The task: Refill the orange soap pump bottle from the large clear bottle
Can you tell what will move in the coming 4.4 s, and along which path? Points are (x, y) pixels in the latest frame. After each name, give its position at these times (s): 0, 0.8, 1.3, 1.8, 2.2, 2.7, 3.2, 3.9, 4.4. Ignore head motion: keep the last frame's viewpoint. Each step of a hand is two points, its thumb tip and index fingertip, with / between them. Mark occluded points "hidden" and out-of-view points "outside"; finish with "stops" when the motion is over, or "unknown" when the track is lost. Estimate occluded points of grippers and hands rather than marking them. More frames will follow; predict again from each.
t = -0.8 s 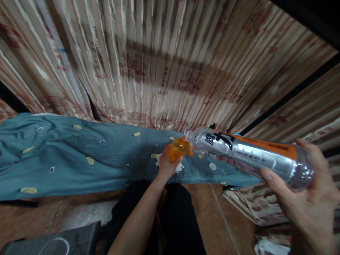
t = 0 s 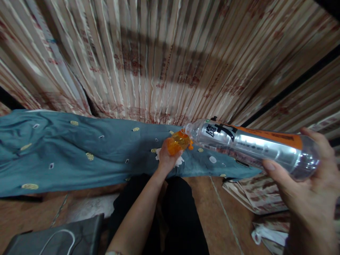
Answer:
right hand: (255, 159)/(301, 127) (254, 159)/(299, 127) (255, 157)/(302, 125) (256, 156)/(302, 123) (255, 157)/(303, 121) (255, 155)/(302, 120) (255, 155)/(302, 120) (256, 154)/(301, 118) (257, 154)/(301, 118)

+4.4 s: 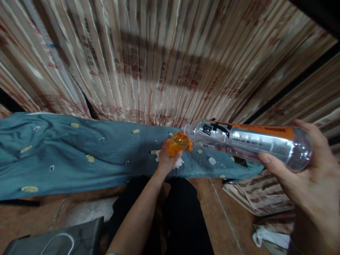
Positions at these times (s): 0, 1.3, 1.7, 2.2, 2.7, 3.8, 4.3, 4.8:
right hand: (254, 154)/(294, 119) (253, 153)/(291, 118) (254, 151)/(290, 116) (253, 153)/(293, 115) (253, 153)/(294, 114) (258, 148)/(294, 111) (259, 152)/(291, 111) (259, 150)/(292, 108)

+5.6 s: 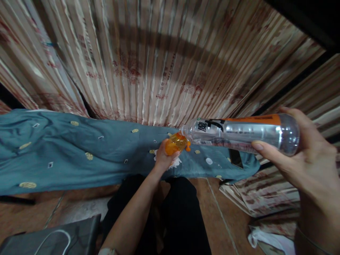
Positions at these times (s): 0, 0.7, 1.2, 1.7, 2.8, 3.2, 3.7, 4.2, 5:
large clear plastic bottle with orange and silver label: (241, 133) (239, 132) (239, 131) (234, 128) (244, 135) (248, 139) (244, 131) (244, 128) (244, 127)
left hand: (178, 152)/(170, 141) (178, 152)/(170, 141) (178, 151)/(169, 139) (178, 140)/(166, 125) (185, 134)/(189, 124) (189, 135)/(190, 125) (184, 148)/(168, 124) (182, 154)/(166, 129) (182, 155)/(166, 130)
right hand: (249, 142)/(276, 108) (249, 143)/(275, 109) (249, 141)/(274, 107) (249, 132)/(267, 102) (261, 155)/(275, 131) (224, 143)/(222, 134) (220, 136)/(225, 127) (221, 133)/(231, 123) (222, 132)/(232, 122)

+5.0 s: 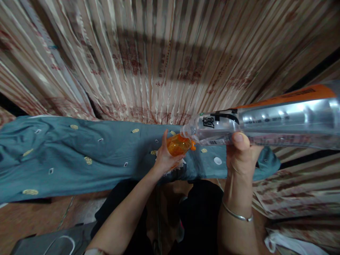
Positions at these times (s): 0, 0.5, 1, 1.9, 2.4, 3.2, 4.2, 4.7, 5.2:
large clear plastic bottle with orange and silver label: (266, 123) (264, 121) (264, 116) (262, 108) (258, 104) (248, 109) (246, 121) (220, 130) (184, 201)
left hand: (185, 157)/(167, 129) (185, 155)/(168, 129) (185, 155)/(168, 129) (186, 156)/(168, 129) (186, 156)/(168, 128) (187, 156)/(169, 129) (186, 156)/(169, 129) (187, 155)/(163, 125) (191, 221)/(173, 168)
right hand: (233, 132)/(248, 117) (230, 130)/(243, 117) (226, 128)/(240, 117) (224, 123)/(235, 111) (224, 123)/(236, 110) (218, 121)/(241, 97) (240, 124)/(230, 125) (241, 130)/(222, 126) (187, 192)/(180, 193)

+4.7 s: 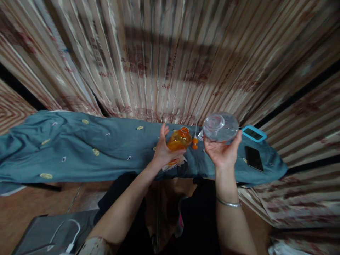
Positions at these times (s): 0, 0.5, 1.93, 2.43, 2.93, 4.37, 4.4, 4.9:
large clear plastic bottle with orange and silver label: (220, 128) (181, 192) (128, 134) (128, 131) stops
orange pump head with dip tube: (195, 143) (195, 143) (195, 143) (195, 137) (193, 138) (214, 109) (204, 115) (186, 126)
left hand: (187, 151)/(165, 122) (187, 210)/(172, 161) (141, 148)/(117, 128) (179, 160)/(165, 138) (180, 159)/(167, 137) (182, 158)/(170, 138) stops
right hand: (240, 128)/(222, 124) (184, 184)/(178, 185) (197, 149)/(198, 148) (190, 140)/(194, 139) (191, 136)/(192, 136) (209, 104)/(221, 102) (209, 104)/(221, 102) (187, 131)/(180, 115)

